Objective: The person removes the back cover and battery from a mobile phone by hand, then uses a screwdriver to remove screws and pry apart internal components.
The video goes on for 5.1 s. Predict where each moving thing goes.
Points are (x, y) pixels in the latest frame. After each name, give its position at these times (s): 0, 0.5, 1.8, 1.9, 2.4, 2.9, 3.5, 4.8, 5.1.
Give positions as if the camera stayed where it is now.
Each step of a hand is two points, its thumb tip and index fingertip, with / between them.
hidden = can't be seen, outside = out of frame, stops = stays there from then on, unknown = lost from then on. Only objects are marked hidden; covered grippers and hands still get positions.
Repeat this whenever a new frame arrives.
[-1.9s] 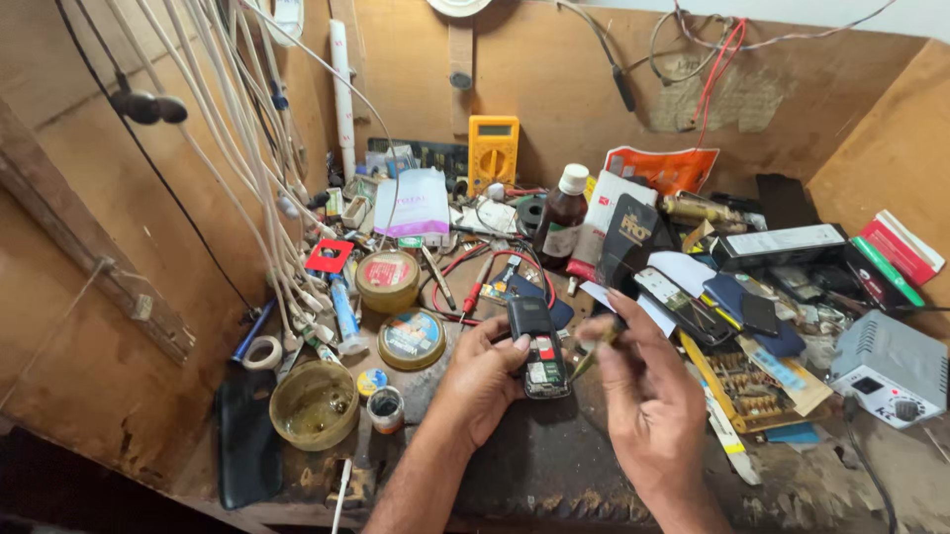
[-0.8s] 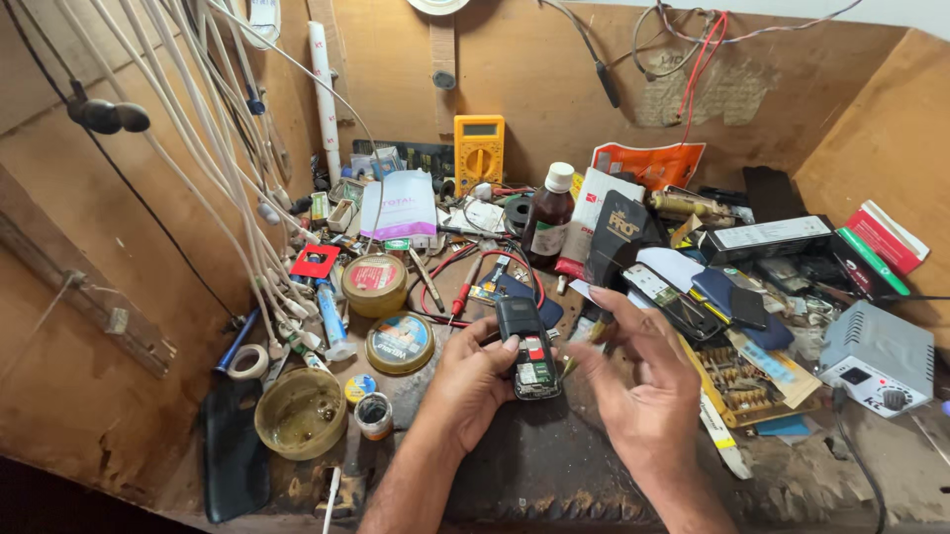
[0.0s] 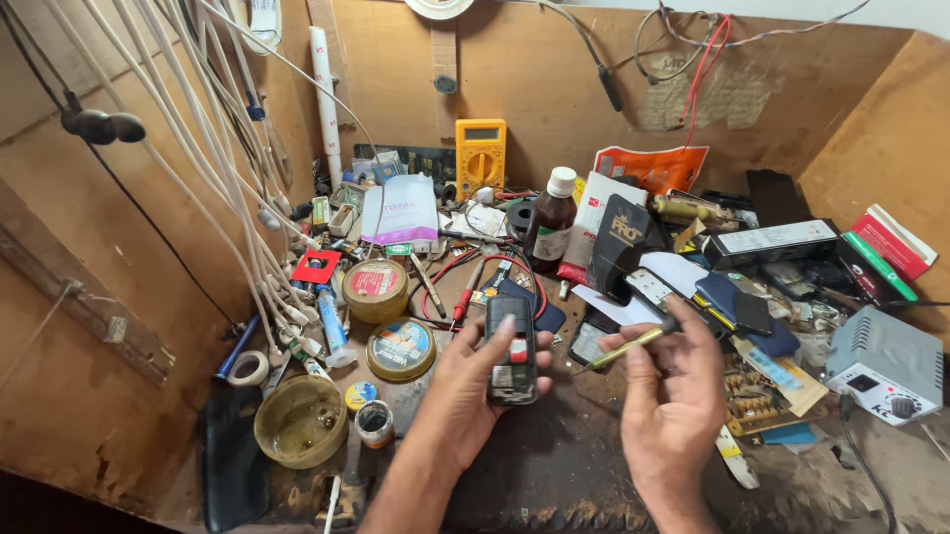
dark blue keypad mobile phone: (511, 352) (537, 345) (550, 317) (548, 312) (516, 337) stops
yellow screwdriver with black cap: (629, 346) (635, 344) (633, 351) (633, 348) (617, 361) (586, 380) hidden hidden hidden
left hand: (507, 324)/(517, 319) (579, 376)/(542, 328) (575, 357)/(545, 327) (573, 346)/(549, 319) (520, 320)/(493, 292) (521, 329)/(492, 287) (521, 328)/(492, 286) (495, 310)/(488, 286) (494, 316)/(487, 290)
right hand: (633, 346)/(668, 301) (644, 341)/(680, 302) (642, 345)/(679, 304) (640, 346)/(677, 305) (626, 354)/(672, 334) (579, 379)/(576, 360) (549, 385)/(543, 369) (525, 352)/(530, 341) (515, 325)/(521, 331)

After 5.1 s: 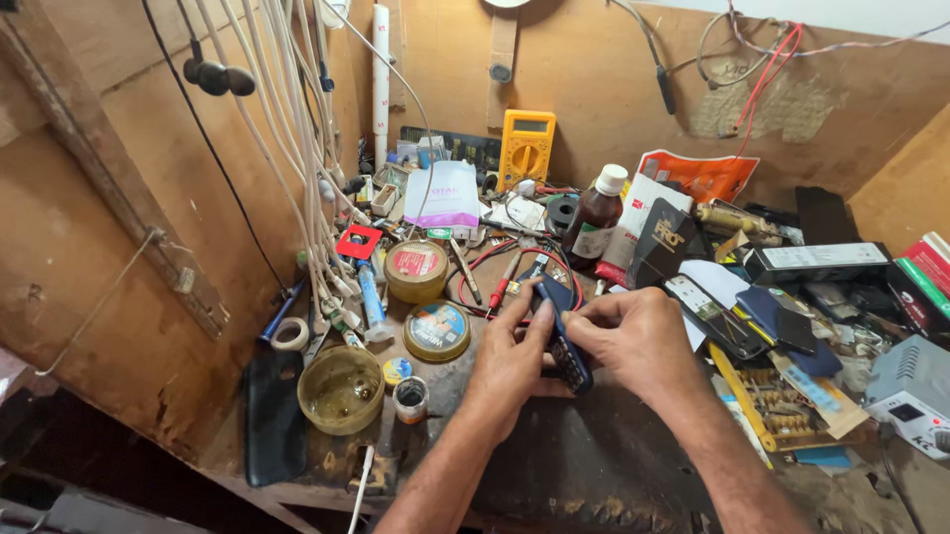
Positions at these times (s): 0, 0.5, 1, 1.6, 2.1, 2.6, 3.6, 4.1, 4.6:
dark blue keypad mobile phone: (563, 335) (564, 338) (564, 336) (568, 332) (577, 324) (577, 334) (579, 340) stops
left hand: (549, 307)/(539, 280) (580, 359)/(544, 286) (585, 352)/(538, 282) (559, 315)/(552, 298) (558, 302)/(564, 279) (551, 306)/(567, 301) (558, 304)/(576, 308) (569, 315)/(557, 302) (587, 333)/(563, 286)
right hand: (570, 318)/(573, 325) (572, 315)/(560, 304) (564, 295)/(556, 299) (612, 375)/(596, 342) (610, 363)/(603, 333) (611, 356)/(605, 331) (605, 368)/(597, 339) (601, 361)/(597, 338) (611, 391)/(608, 360)

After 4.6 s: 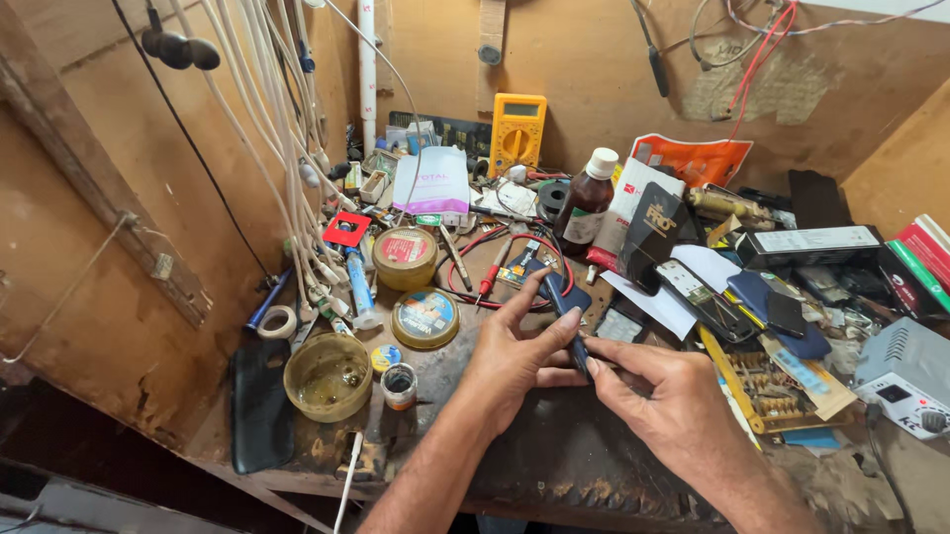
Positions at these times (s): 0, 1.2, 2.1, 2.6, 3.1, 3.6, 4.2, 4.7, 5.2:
dark blue keypad mobile phone: (568, 326) (570, 322) (563, 326) (560, 321) (562, 320) (554, 317) (551, 316) (557, 323) (554, 323)
left hand: (572, 317)/(549, 271) (557, 307)/(546, 269) (578, 349)/(539, 273) (576, 345)/(530, 271) (572, 337)/(530, 264) (566, 336)/(530, 270) (567, 338)/(531, 269) (572, 352)/(528, 270) (567, 353)/(534, 272)
right hand: (596, 375)/(594, 345) (581, 325)/(583, 312) (564, 302)/(566, 293) (574, 282)/(571, 293) (601, 370)/(596, 343) (582, 368)/(610, 291) (585, 361)/(604, 304) (576, 326)/(563, 300) (554, 316)/(547, 275)

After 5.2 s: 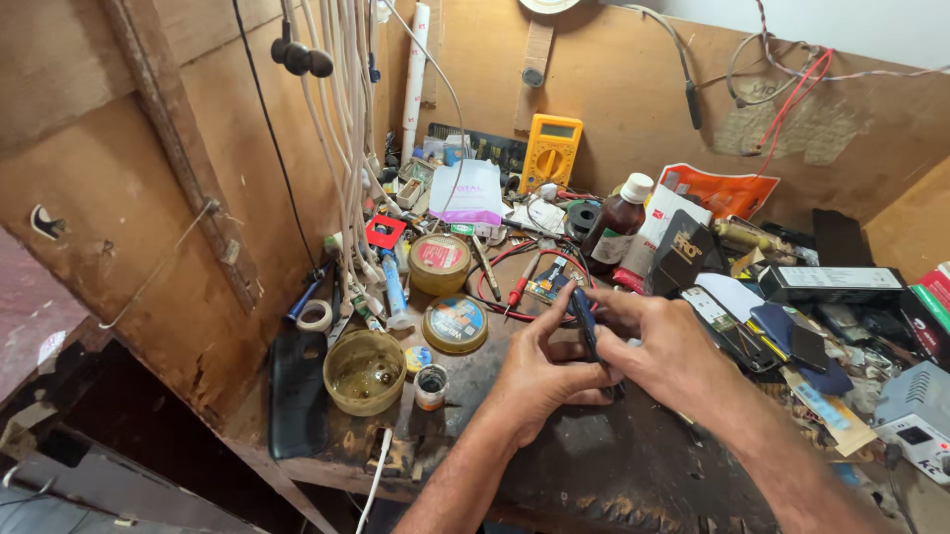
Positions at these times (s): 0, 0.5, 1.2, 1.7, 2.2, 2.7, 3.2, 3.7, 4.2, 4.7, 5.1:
dark blue keypad mobile phone: (592, 340) (590, 345) (593, 343) (589, 331) (596, 318) (612, 337) (603, 333) (599, 336) stops
left hand: (607, 369)/(574, 288) (602, 366)/(575, 290) (604, 363)/(565, 294) (597, 337)/(574, 286) (603, 336)/(552, 277) (627, 340)/(582, 289) (633, 359)/(586, 284) (622, 372)/(578, 285) (619, 377)/(590, 281) (619, 379)/(590, 282) (616, 368)/(580, 285)
right hand: (595, 332)/(588, 292) (581, 310)/(573, 287) (573, 296)/(584, 290) (678, 341)/(663, 328) (647, 365)/(627, 348) (631, 385)/(665, 342) (617, 395)/(657, 340) (617, 394)/(658, 344) (625, 338)/(620, 309) (615, 331)/(600, 291) (610, 334)/(597, 289)

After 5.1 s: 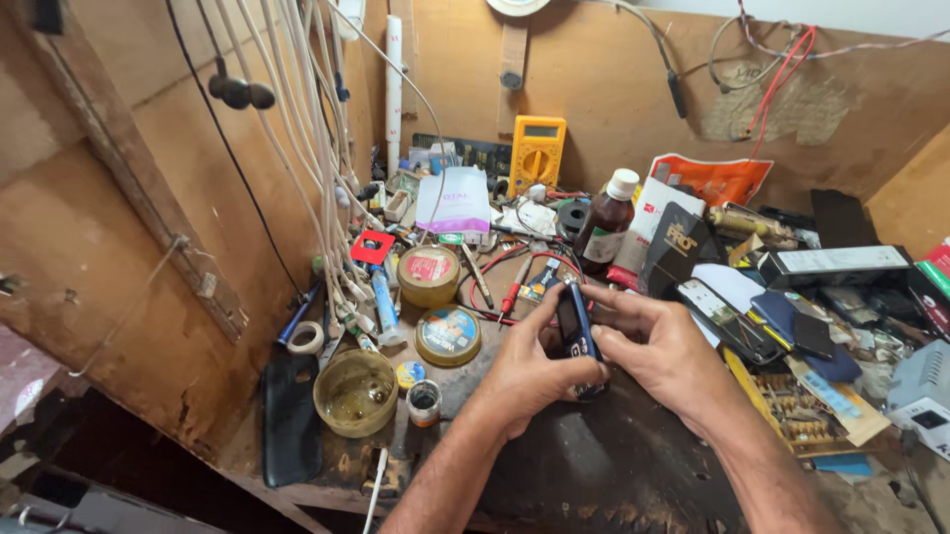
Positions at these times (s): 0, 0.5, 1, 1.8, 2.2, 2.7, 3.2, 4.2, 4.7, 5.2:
dark blue keypad mobile phone: (579, 338) (578, 343) (580, 346) (573, 342) (573, 332) (593, 331) (580, 341) (583, 359) (585, 359) (589, 365)
left hand: (599, 371)/(564, 289) (597, 364)/(564, 295) (599, 366)/(587, 301) (583, 360)/(554, 291) (584, 354)/(557, 290) (563, 314)/(574, 293) (560, 321)/(551, 285) (586, 364)/(565, 298) (596, 379)/(557, 302) (592, 379)/(578, 307)
right hand: (593, 337)/(579, 291) (586, 314)/(575, 286) (582, 296)/(570, 292) (618, 306)/(603, 296) (596, 385)/(595, 347) (647, 370)/(627, 342) (603, 391)/(610, 352) (620, 384)/(613, 355) (576, 323)/(565, 307) (577, 324)/(569, 300)

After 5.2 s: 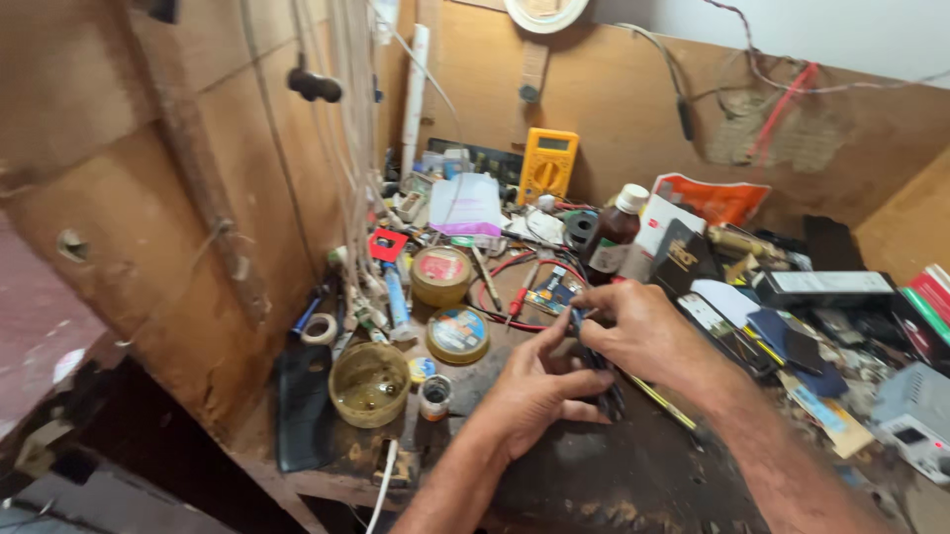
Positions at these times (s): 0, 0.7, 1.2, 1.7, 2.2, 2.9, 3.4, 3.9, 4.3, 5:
dark blue keypad mobile phone: (600, 363) (606, 375) (607, 371) (591, 347) (592, 347) (601, 354) (591, 347) (580, 347) (582, 350) (587, 355)
left hand: (604, 375)/(590, 308) (605, 375)/(606, 329) (603, 373)/(605, 327) (596, 362)/(590, 311) (592, 354)/(579, 306) (578, 337)/(569, 309) (564, 329)/(592, 311) (553, 326)/(573, 301) (559, 328)/(579, 303) (566, 331)/(581, 308)
right hand: (590, 324)/(581, 302) (583, 324)/(583, 302) (580, 315)/(582, 303) (609, 394)/(598, 344) (619, 391)/(618, 355) (651, 379)/(627, 375) (633, 384)/(606, 382) (630, 371)/(626, 359) (613, 374)/(608, 349) (610, 370)/(604, 345)

